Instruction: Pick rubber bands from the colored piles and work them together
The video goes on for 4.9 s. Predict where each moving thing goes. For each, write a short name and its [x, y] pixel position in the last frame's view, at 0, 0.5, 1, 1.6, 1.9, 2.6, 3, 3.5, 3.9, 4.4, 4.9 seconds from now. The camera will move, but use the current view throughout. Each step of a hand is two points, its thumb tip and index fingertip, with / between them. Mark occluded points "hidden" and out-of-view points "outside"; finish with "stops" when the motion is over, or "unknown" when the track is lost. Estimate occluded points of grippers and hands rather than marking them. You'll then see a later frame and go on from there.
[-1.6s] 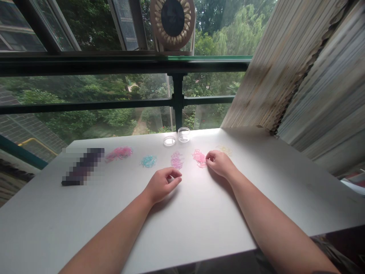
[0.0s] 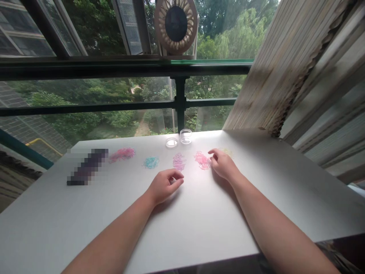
small purple rubber band: hidden hidden hidden hidden hidden hidden hidden hidden [124, 161] [139, 162] [177, 177]
left hand: [182, 181]/[183, 180] [158, 167]/[159, 163] [125, 166]/[117, 162] [140, 164]/[135, 158] [139, 163]/[132, 157] [130, 160]/[130, 160] [121, 159]/[120, 163] [123, 161]/[123, 157] [125, 162]/[122, 155] [140, 162]/[137, 159] [176, 179]/[173, 175]
right hand: [214, 159]/[208, 155] [198, 172]/[202, 177] [193, 182]/[199, 187] [192, 184]/[197, 188] [192, 184]/[196, 188] [192, 184]/[195, 188] [192, 184]/[196, 188] [192, 184]/[195, 188] [193, 184]/[196, 188] [192, 184]/[195, 188] [184, 183]/[182, 178]

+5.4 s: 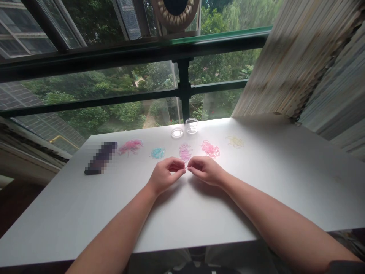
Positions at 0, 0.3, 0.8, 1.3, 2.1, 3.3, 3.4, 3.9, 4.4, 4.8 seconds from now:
small purple rubber band: [186, 169] [186, 169] [187, 169] [187, 169] [188, 168] [181, 154] [181, 154] [183, 155] hidden hidden
left hand: [186, 171]/[184, 167] [184, 171]/[185, 167] [184, 171]/[185, 167] [184, 170]/[184, 167] [184, 170]/[186, 168] [178, 155]/[180, 153] [178, 156]/[181, 154] [179, 158]/[183, 156] [181, 158]/[184, 156] [149, 150]/[152, 149]
right hand: [190, 170]/[190, 171] [190, 169]/[190, 171] [192, 171]/[192, 171] [194, 170]/[192, 171] [194, 168]/[192, 170] [197, 172]/[198, 174] stops

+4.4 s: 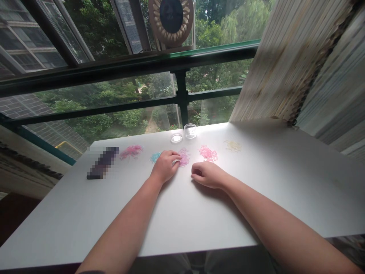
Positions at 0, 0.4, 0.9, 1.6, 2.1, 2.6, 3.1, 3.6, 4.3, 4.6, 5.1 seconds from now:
small purple rubber band: hidden hidden hidden [132, 160] [174, 162] [191, 166] [191, 168] [191, 170] stops
left hand: [179, 162]/[182, 160] [149, 155]/[151, 153] [131, 164]/[130, 161] [131, 163]/[131, 159] [174, 164]/[172, 162] [188, 169]/[187, 166] [189, 170]/[188, 167] [190, 172]/[189, 168] [188, 171]/[189, 170] stops
right hand: [194, 176]/[195, 178] [196, 176]/[196, 178] [195, 176]/[196, 179] [196, 176]/[196, 179] [195, 175]/[193, 174] [196, 169]/[195, 169] [195, 171]/[194, 171] stops

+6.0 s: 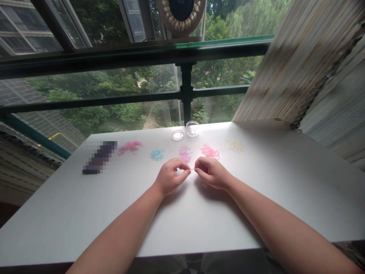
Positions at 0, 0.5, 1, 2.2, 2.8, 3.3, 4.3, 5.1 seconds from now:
small purple rubber band: [192, 170] [191, 170] [180, 161] [182, 160] hidden hidden hidden hidden
small purple rubber band: hidden hidden hidden hidden hidden hidden [175, 160] [193, 168]
left hand: [189, 172]/[189, 173] [186, 170]/[188, 171] [178, 162]/[180, 162] [180, 162]/[184, 159] [135, 149]/[139, 145] [134, 156]/[136, 152] [173, 161]/[173, 160] [192, 170]/[191, 169]

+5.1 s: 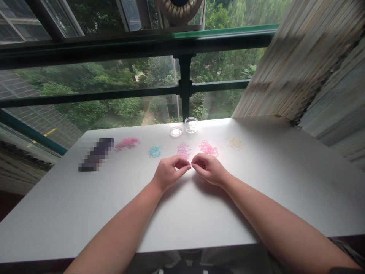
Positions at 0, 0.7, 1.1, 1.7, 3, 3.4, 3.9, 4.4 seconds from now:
small purple rubber band: [191, 165] [190, 166] [190, 167] [189, 167] [186, 166] [179, 160] [182, 161] hidden
left hand: [191, 168]/[189, 166] [187, 168]/[188, 167] [187, 168]/[188, 169] [186, 169]/[187, 170] [184, 168]/[185, 167] [177, 160]/[178, 161] [180, 162]/[182, 162] [179, 163]/[182, 155]

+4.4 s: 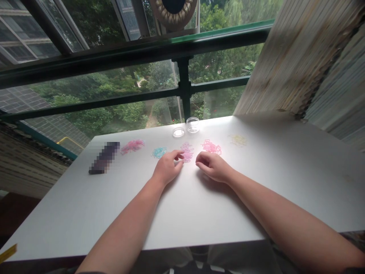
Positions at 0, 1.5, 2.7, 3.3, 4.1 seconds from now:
small pinkish-purple rubber band: hidden hidden [137, 150] [173, 153] [195, 163]
left hand: [182, 162]/[185, 154] [139, 152]/[132, 144] [136, 151]/[136, 151] [172, 156]/[174, 153] [195, 162]/[194, 162]

